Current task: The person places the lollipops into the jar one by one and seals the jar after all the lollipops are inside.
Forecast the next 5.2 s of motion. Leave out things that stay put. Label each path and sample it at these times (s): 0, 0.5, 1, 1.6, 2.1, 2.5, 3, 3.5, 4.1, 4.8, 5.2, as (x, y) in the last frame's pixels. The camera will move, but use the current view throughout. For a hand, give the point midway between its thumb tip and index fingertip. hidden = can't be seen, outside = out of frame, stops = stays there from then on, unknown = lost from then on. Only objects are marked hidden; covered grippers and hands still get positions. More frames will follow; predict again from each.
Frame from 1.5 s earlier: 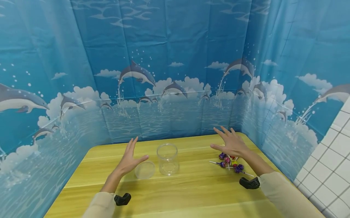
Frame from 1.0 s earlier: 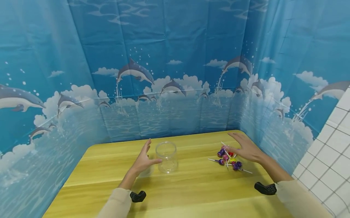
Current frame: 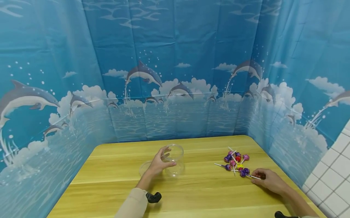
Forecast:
purple lollipop: (243, 174) (243, 175) (244, 173) (239, 164) (219, 151) (204, 146) (193, 142) (178, 142) (167, 150) (166, 157) (166, 159)
right hand: (256, 178) (257, 177) (258, 174) (253, 165) (233, 151) (218, 146) (207, 142) (192, 140) (178, 146) (170, 152) (170, 153)

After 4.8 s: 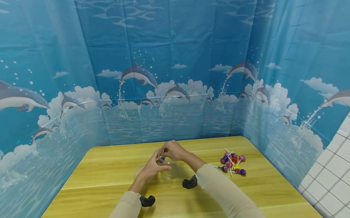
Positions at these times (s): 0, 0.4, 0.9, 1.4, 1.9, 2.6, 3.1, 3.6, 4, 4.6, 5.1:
purple lollipop: (162, 160) (162, 162) (168, 168) stops
right hand: (167, 154) (166, 156) (166, 155) (167, 151) (172, 149) (183, 147) (193, 147) (207, 150) (218, 153) (233, 162) (237, 170)

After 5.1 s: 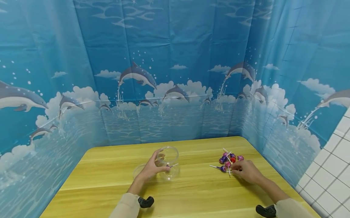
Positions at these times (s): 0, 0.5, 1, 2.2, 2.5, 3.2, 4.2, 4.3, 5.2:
purple lollipop: hidden hidden hidden (223, 162) (218, 162) (199, 156) (163, 155) (161, 156) hidden
right hand: (236, 171) (234, 174) (239, 169) (233, 156) (228, 155) (210, 150) (173, 147) (171, 148) (164, 153)

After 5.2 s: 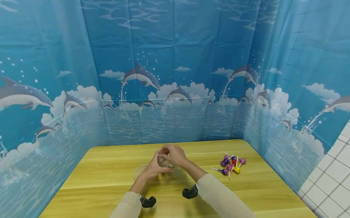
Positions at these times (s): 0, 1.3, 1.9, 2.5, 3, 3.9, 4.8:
yellow lollipop: (237, 170) (237, 170) (237, 170) (237, 170) (237, 170) (237, 170) (226, 158)
right hand: (166, 154) (186, 148) (204, 146) (222, 147) (235, 151) (243, 158) (237, 151)

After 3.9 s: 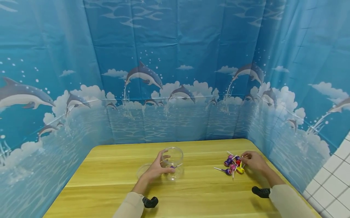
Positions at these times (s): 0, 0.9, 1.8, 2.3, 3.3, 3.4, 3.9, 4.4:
yellow lollipop: (241, 170) (229, 158) (203, 153) (186, 150) (166, 158) (166, 159) (167, 165) (167, 165)
right hand: (246, 158) (241, 151) (215, 145) (199, 143) (176, 152) (174, 153) (170, 154) (173, 152)

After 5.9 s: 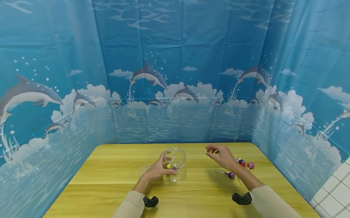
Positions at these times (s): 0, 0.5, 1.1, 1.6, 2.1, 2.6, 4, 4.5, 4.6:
pink lollipop: (236, 171) (236, 171) (236, 171) (236, 171) (233, 171) (234, 170) (194, 147) (169, 154) (168, 157)
right hand: (211, 152) (226, 156) (241, 167) (244, 178) (245, 177) (247, 174) (207, 148) (180, 152) (178, 154)

